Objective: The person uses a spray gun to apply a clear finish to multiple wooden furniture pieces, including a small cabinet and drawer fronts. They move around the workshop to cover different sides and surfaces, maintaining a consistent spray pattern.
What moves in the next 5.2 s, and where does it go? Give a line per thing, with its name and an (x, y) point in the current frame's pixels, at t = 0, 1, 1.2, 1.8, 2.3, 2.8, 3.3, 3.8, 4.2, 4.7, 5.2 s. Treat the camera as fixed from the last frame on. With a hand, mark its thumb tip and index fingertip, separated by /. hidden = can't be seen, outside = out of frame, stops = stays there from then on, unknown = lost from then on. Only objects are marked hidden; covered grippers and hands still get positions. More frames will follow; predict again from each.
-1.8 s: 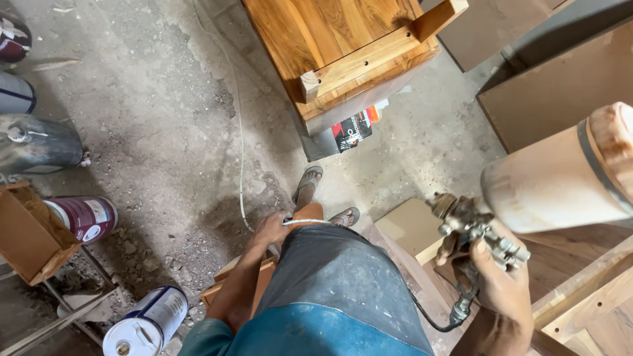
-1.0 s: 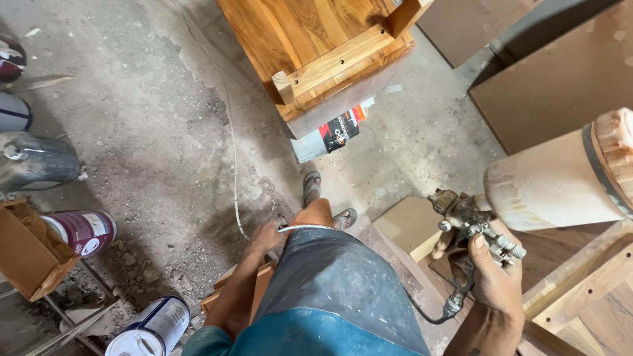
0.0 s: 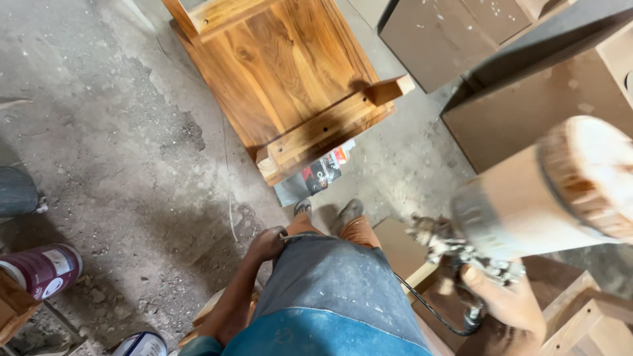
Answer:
spray gun with white cup: (494, 227) outside outside outside outside outside outside outside outside outside outside
thin white air hose: (297, 235) (396, 173) (396, 159) (393, 127) (404, 110) (434, 79) (424, 62) (436, 78) (435, 82) (441, 93) (437, 89)
left hand: (289, 239)/(288, 233) (381, 200)/(376, 198) (385, 193)/(381, 191) (393, 139)/(389, 141) (410, 123)/(402, 127) (444, 96)/(431, 100) (444, 88)/(431, 91) (445, 93)/(432, 98) (447, 97)/(436, 104) (448, 107)/(435, 112) (441, 99)/(429, 104)
right hand: (469, 270)/(460, 247) outside outside outside outside outside outside outside outside outside outside

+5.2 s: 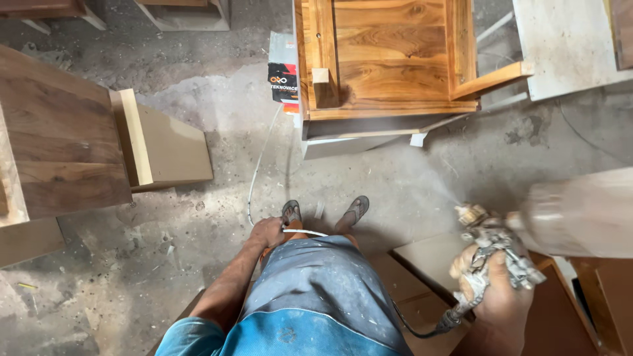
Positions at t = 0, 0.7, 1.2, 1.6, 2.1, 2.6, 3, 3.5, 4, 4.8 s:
spray gun with white cup: (519, 232) (564, 83) (622, 107) outside outside outside outside outside outside outside
thin white air hose: (302, 231) (325, 207) (344, 210) (363, 210) (379, 205) (383, 205) (399, 186) (441, 188) (460, 190) (459, 186)
left hand: (290, 229)/(292, 221) (303, 221)/(301, 212) (313, 222)/(317, 212) (332, 217)/(334, 209) (350, 219)/(351, 209) (355, 211)/(357, 203) (372, 193)/(371, 186) (419, 197)/(415, 187) (441, 203)/(433, 193) (438, 198)/(433, 188)
right hand: (504, 255)/(483, 242) (548, 111)/(520, 101) (616, 131)/(580, 120) outside outside outside/(632, 123) outside outside outside outside

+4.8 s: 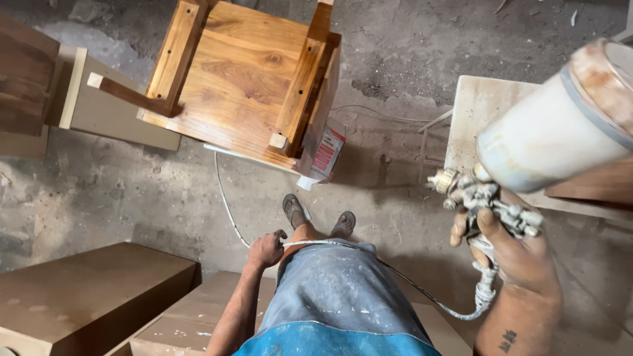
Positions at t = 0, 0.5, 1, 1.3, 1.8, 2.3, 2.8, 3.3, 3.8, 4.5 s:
spray gun with white cup: (504, 173) (568, 168) (517, 183) (484, 268) (429, 285) (443, 258) (478, 257) (424, 250) (354, 303) (296, 246)
thin white air hose: (312, 242) (309, 232) (298, 243) (287, 249) (259, 260) (274, 254) (292, 243) (273, 247) (210, 243) (194, 238)
left hand: (281, 245)/(286, 233) (272, 248)/(278, 236) (267, 249)/(272, 239) (257, 252)/(264, 243) (233, 260)/(240, 252) (248, 256)/(255, 247) (267, 250)/(271, 241) (255, 255)/(260, 247) (193, 244)/(196, 237) (163, 245)/(172, 233)
right hand: (482, 207)/(462, 190) (561, 195)/(518, 184) (524, 212)/(497, 188) (480, 300)/(457, 256) (413, 313)/(398, 287) (425, 282)/(409, 268) (441, 284)/(431, 260) (386, 263)/(384, 258) (315, 294)/(317, 290) (267, 256)/(286, 230)

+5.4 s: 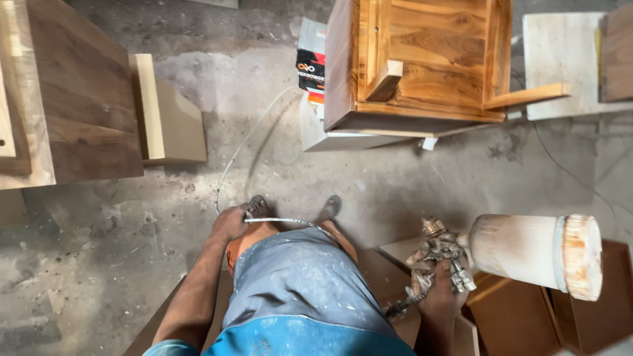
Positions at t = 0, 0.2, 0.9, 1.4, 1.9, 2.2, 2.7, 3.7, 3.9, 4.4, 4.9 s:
spray gun with white cup: (480, 247) (509, 293) (475, 293) outside (302, 298) (304, 355) (302, 306) (460, 260) (473, 248) (540, 141) (510, 153)
thin white air hose: (277, 220) (277, 219) (264, 215) (227, 204) (212, 209) (216, 203) (214, 205) (246, 196) (245, 195) (255, 184) (243, 184)
left hand: (250, 215)/(256, 204) (249, 214)/(257, 205) (240, 205)/(250, 193) (195, 200)/(206, 189) (179, 197)/(195, 189) (184, 197)/(199, 190) (182, 195)/(198, 183) (206, 187)/(222, 176) (207, 186)/(222, 174) (208, 183)/(224, 171) (210, 182)/(221, 166)
right hand: (449, 257)/(443, 246) (476, 310)/(462, 287) (446, 302)/(428, 285) (318, 333)/(336, 315) (267, 270)/(264, 273) (268, 310)/(285, 299) (266, 280)/(270, 274) (417, 238)/(427, 238) (422, 235)/(433, 231) (485, 138)/(485, 146) (470, 146)/(472, 151)

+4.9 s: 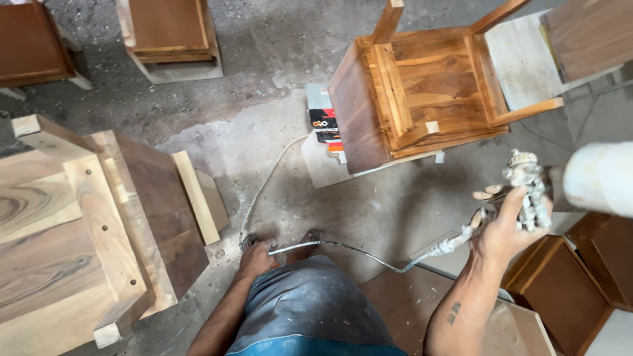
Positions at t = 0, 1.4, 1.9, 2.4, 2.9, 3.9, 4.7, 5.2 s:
spray gun with white cup: (559, 183) (451, 226) (479, 337) (518, 334) (545, 334) (514, 305) (525, 280) (506, 278)
thin white air hose: (302, 244) (278, 263) (274, 279) (294, 283) (318, 284) (344, 287) (344, 286) (336, 289)
left hand: (274, 252)/(277, 233) (255, 271)/(254, 249) (250, 271)/(258, 258) (259, 277)/(271, 264) (289, 281)/(296, 268) (318, 286)/(321, 276) stops
right hand: (525, 183)/(524, 184) (407, 236)/(412, 225) (433, 338)/(427, 322) (484, 332)/(465, 325) (517, 331)/(509, 324) (498, 318)/(504, 305) (499, 290)/(497, 292) (481, 294)/(481, 296)

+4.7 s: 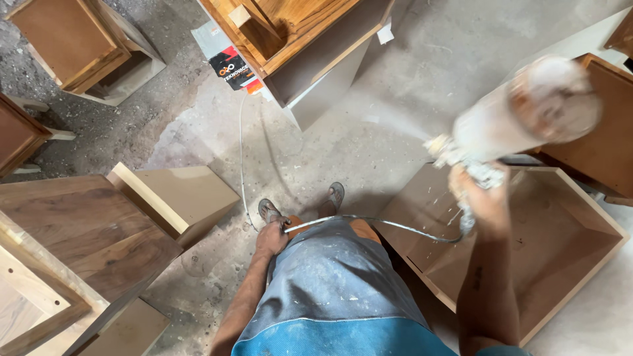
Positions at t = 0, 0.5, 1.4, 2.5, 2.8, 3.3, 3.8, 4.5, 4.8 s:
spray gun with white cup: (485, 138) (460, 147) (416, 160) (430, 164) (440, 161) (472, 189) (580, 163) (514, 140) (503, 149)
thin white air hose: (316, 221) (311, 226) (305, 223) (301, 228) (301, 229) (310, 222) (315, 210) (284, 243) (273, 249)
left hand: (286, 230)/(290, 217) (286, 230)/(290, 219) (279, 230)/(284, 220) (280, 234)/(285, 222) (280, 235)/(285, 224) (285, 230)/(289, 219) (286, 229)/(289, 218) (268, 254)/(269, 249) (255, 268)/(259, 260)
right hand: (455, 164)/(455, 167) (434, 178)/(435, 180) (400, 189)/(402, 198) (414, 190)/(404, 187) (424, 185)/(412, 183) (454, 210)/(440, 196) (550, 175)/(542, 164) (478, 151)/(480, 144) (465, 161)/(471, 149)

